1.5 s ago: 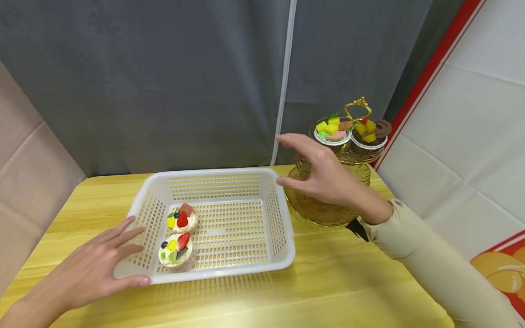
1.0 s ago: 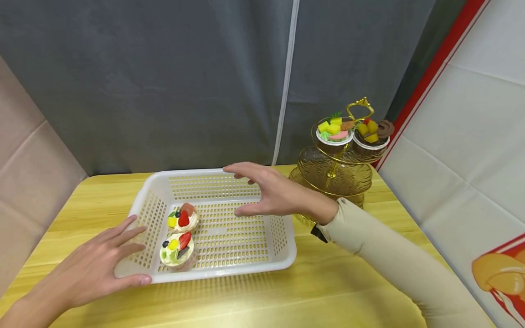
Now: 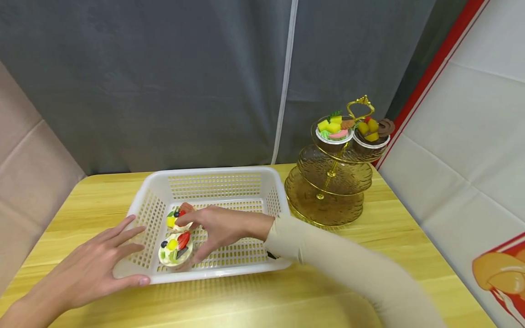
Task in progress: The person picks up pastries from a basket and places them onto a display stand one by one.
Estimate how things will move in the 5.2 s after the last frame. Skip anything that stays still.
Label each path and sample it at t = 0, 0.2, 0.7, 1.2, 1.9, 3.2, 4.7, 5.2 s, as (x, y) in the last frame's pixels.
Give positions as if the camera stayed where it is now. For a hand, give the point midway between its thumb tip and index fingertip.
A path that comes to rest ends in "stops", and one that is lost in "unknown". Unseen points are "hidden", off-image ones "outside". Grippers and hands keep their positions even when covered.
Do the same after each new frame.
round cream cake with kiwi, blueberry and strawberry slice: (176, 250) (176, 250) (176, 249) (175, 249) (177, 246) (230, 197) (304, 174) (318, 173)
right hand: (181, 246) (176, 249) (173, 253) (171, 255) (179, 253) (227, 199) (306, 171) (318, 172)

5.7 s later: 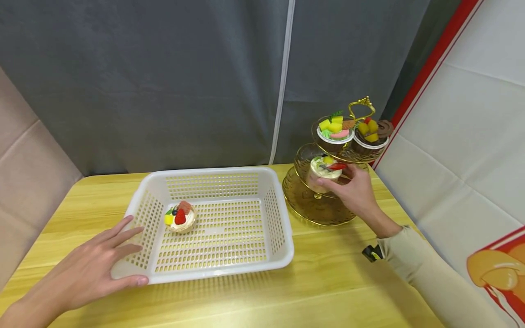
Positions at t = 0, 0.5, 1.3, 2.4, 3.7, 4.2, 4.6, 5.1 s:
round cream cake with kiwi, blueberry and strawberry slice: (326, 171) (338, 174) (353, 174) stops
right hand: (326, 172) (338, 172) (352, 171) (351, 180) (263, 192) (241, 196) (223, 195) (209, 196)

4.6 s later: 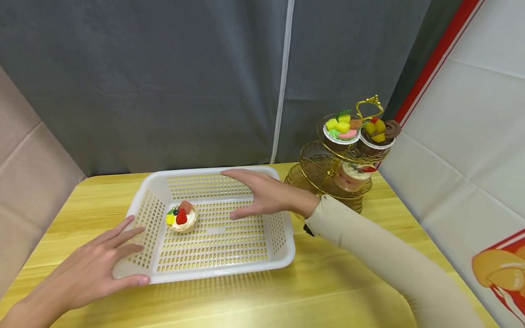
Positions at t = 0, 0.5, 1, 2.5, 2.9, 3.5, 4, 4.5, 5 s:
small cream tart with strawberry, mango and wafer: (182, 218) (182, 218) (182, 218) (181, 217) (181, 217) (188, 212) (199, 195) (218, 186) (243, 179)
right hand: (224, 195) (210, 196) (197, 199) (177, 219) (177, 218) (185, 213) (196, 196) (214, 185) (242, 178)

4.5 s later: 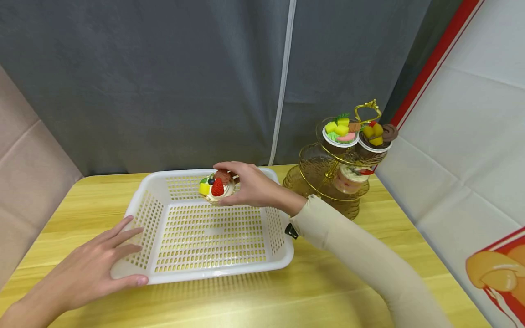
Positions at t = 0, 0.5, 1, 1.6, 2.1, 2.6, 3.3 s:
small cream tart with strawberry, mango and wafer: (217, 187) (243, 181) (276, 179) (302, 175) (311, 171) (318, 170) (322, 174)
right hand: (214, 186) (242, 179) (275, 176) (305, 172) (314, 168) (321, 169) (322, 177)

